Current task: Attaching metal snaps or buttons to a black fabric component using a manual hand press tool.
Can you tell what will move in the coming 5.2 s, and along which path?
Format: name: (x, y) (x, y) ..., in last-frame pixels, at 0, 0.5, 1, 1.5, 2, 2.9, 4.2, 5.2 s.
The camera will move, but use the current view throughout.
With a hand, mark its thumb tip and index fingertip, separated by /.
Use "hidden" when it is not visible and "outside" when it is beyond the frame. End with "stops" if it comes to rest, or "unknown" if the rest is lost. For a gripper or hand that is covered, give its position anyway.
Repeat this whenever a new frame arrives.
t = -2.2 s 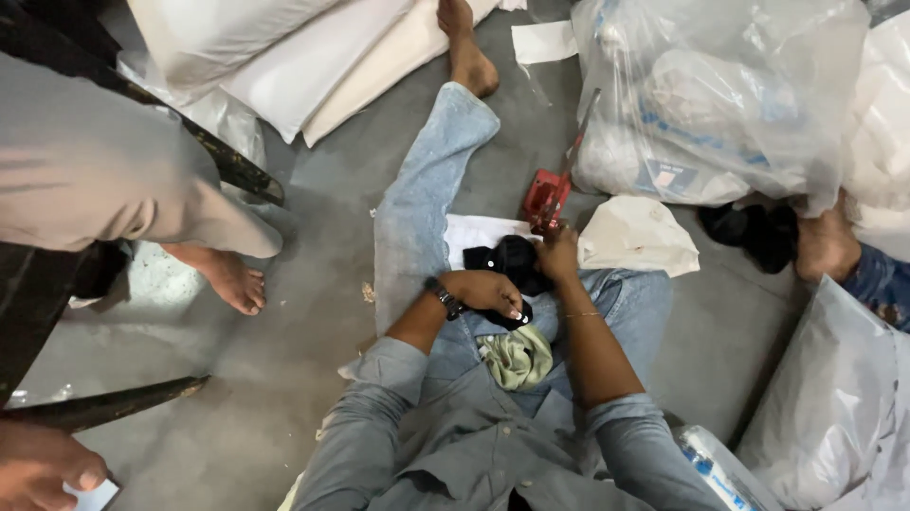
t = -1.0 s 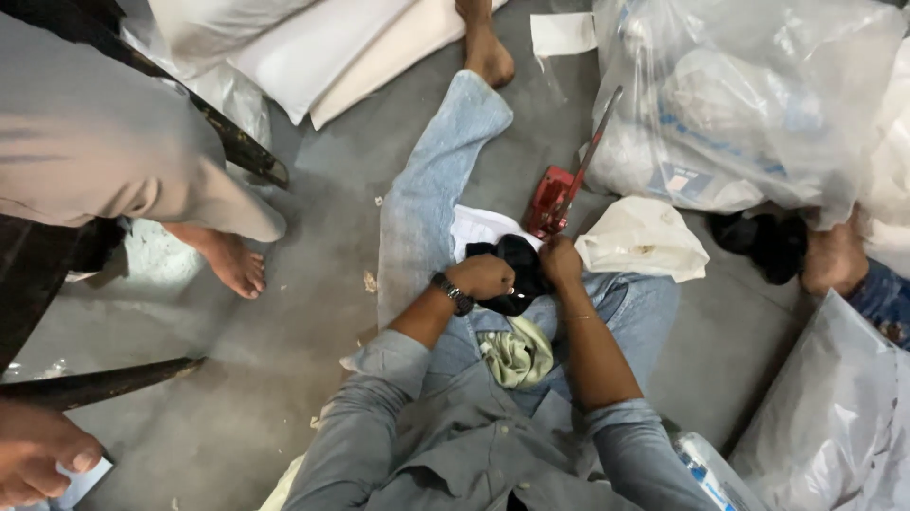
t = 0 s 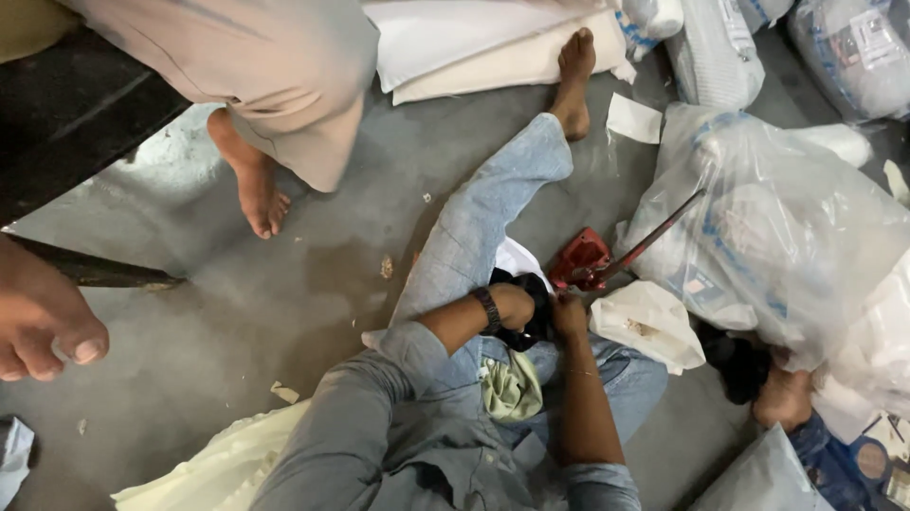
black fabric piece with snaps: (532, 309) (528, 309) (522, 318) (533, 321) (530, 325) (535, 329) (538, 334) (519, 335)
red hand press with lever: (586, 261) (586, 261) (586, 261) (586, 261) (586, 261) (586, 261) (590, 270) (588, 297)
left hand: (520, 334)/(516, 324) (537, 327)/(528, 324) (556, 307)/(551, 305) (549, 292)/(538, 287) (545, 283)/(545, 279) (545, 292)/(558, 281) (548, 298)/(557, 291) (607, 285)/(602, 289)
right hand: (551, 294)/(554, 299) (554, 299)/(560, 298) (560, 304)/(549, 299) (554, 299)/(554, 295) (569, 293)/(568, 298) (581, 291)/(590, 288) (657, 196)/(662, 191) (638, 223)/(633, 229)

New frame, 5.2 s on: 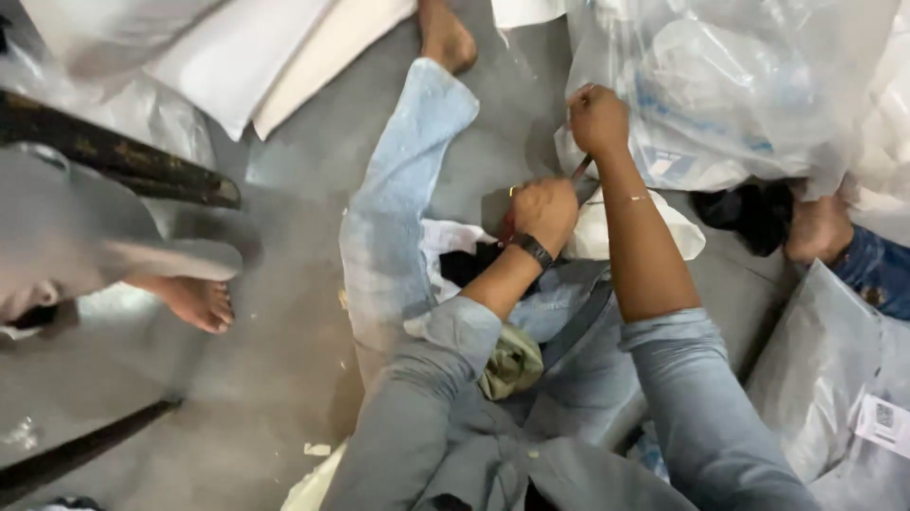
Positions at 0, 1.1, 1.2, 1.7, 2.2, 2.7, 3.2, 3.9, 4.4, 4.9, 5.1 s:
black fabric piece with snaps: (476, 265) (476, 265) (476, 265) (476, 265) (476, 265) (500, 266) (497, 267) (504, 283) (509, 304) (503, 283) (505, 274)
red hand press with lever: (547, 213) (571, 204) (570, 201) (563, 215) (572, 205) (548, 216) stops
left hand: (566, 189)/(563, 194) (564, 204)/(556, 197) (568, 203)/(558, 198) (559, 196)/(551, 198) (580, 176)/(568, 174) (498, 210)/(488, 208) (493, 229)/(484, 225) (507, 247)/(505, 239) (514, 279)/(514, 271) (509, 243)/(505, 239) (507, 226)/(498, 224)

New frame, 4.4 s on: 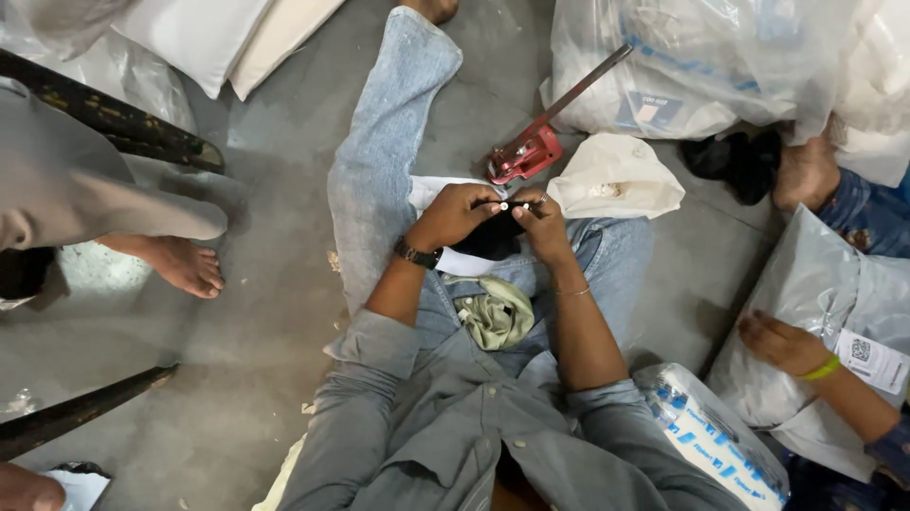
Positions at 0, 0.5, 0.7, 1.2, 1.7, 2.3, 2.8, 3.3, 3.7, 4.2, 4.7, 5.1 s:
red hand press with lever: (526, 153) (526, 153) (526, 153) (526, 153) (526, 153) (526, 153) (524, 154) (524, 154) (516, 159) (524, 162) (507, 158) (510, 159)
left hand: (498, 209)/(497, 203) (496, 187)/(492, 185) (494, 173)/(485, 173) (501, 164)/(488, 168) (499, 174)/(497, 173) (493, 182)/(496, 164) (492, 187)/(496, 169) (469, 161)/(466, 147) (550, 138)/(540, 126) (545, 136)/(543, 144) (551, 138)/(537, 138) (537, 137)/(533, 144)
right hand: (512, 211)/(515, 206) (508, 191)/(509, 191) (510, 178)/(510, 176) (514, 174)/(516, 179) (520, 173)/(537, 176) (543, 166)/(546, 168) (569, 40)/(577, 38) (576, 40)/(574, 45) (579, 74)/(579, 76) (600, 40)/(605, 44) (595, 58)/(603, 61) (607, 60)/(610, 58)

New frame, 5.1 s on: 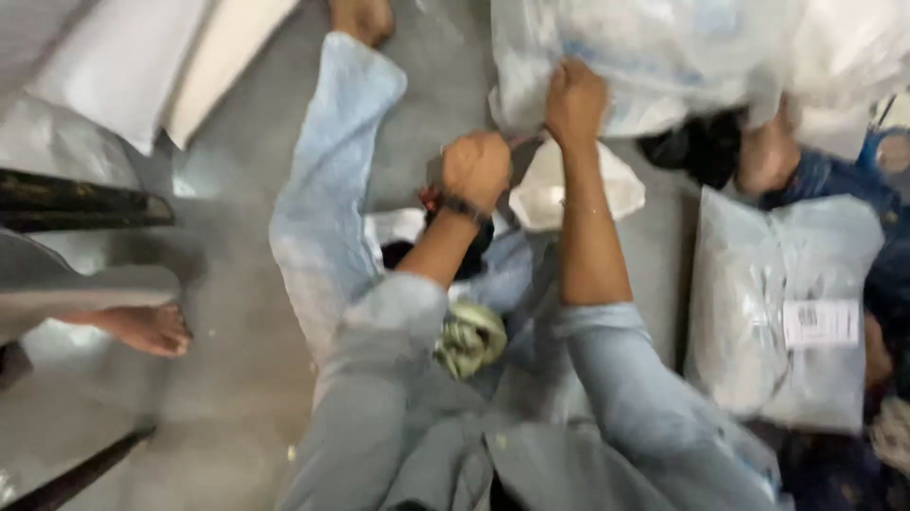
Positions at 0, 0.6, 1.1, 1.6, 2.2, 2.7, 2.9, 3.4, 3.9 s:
black fabric piece with snaps: (458, 248) (458, 248) (466, 250) (456, 252) (459, 241) (458, 247) (465, 260) (486, 285) (485, 295)
red hand press with lever: (469, 185) (472, 191) (507, 171) (491, 166) stops
left hand: (494, 162)/(490, 168) (502, 172)/(494, 174) (529, 131)/(506, 118) (439, 249)/(432, 248) (441, 246)/(434, 244) (442, 246)/(433, 243) (444, 235)/(432, 239) (467, 305)/(473, 299) (478, 328)/(446, 321)
right hand: (556, 73)/(560, 70) (551, 76)/(559, 54) (485, 220)/(487, 211) (479, 231)/(477, 224) (469, 216)/(476, 221) (482, 237)/(485, 238) (492, 273)/(484, 260) (509, 284)/(517, 281) (484, 303)/(514, 309)

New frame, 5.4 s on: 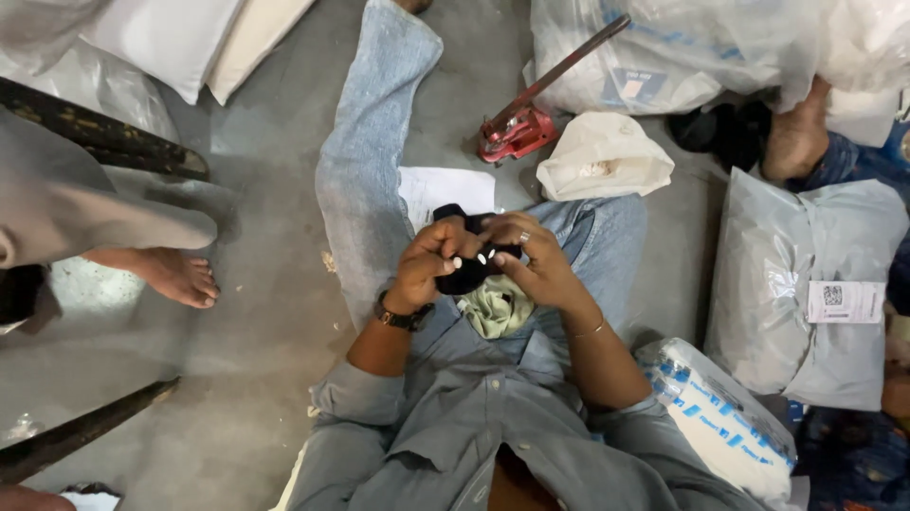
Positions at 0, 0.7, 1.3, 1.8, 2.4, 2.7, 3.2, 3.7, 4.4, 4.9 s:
black fabric piece with snaps: (469, 255) (471, 247) (504, 257) (502, 262) (511, 270) (501, 347) (466, 277) (476, 257) (534, 254) (498, 251)
left hand: (447, 264)/(442, 252) (435, 245)/(420, 238) (453, 247)/(448, 239) (453, 248)/(446, 241) (500, 311)/(503, 274) (479, 377)/(502, 354) (483, 268)/(481, 262) (434, 274)/(447, 275) (476, 341)/(498, 316) (497, 248)/(504, 234)
right hand: (496, 257)/(492, 243) (519, 245)/(518, 249) (539, 254)/(535, 256) (539, 257)/(534, 259) (535, 262)/(529, 263) (527, 246)/(525, 240) (544, 273)/(512, 253) (545, 241)/(541, 219) (588, 232)/(579, 213) (505, 275)/(520, 248)

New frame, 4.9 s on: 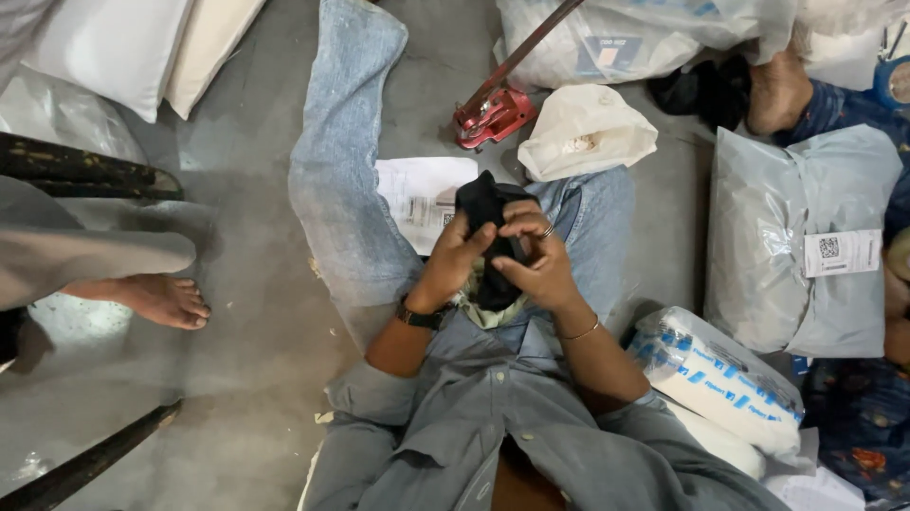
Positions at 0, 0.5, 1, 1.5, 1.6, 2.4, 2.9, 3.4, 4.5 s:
black fabric piece with snaps: (492, 234) (483, 221) (473, 215) (481, 244) (481, 244) (509, 228) (489, 239) (480, 235) (467, 205)
left hand: (491, 231)/(497, 215) (453, 232)/(459, 194) (440, 198)/(441, 199) (450, 196)/(451, 195) (451, 197)/(452, 196) (502, 247)/(490, 230) (497, 248)/(493, 246) (476, 210)/(474, 206) (449, 142)/(449, 135)
right hand: (501, 259)/(514, 230) (506, 251)/(517, 222) (495, 284)/(487, 272) (515, 253)/(495, 220) (514, 252)/(494, 218) (509, 243)/(520, 222) (542, 223)/(543, 206) (496, 227)/(502, 220) (474, 143)/(482, 147)

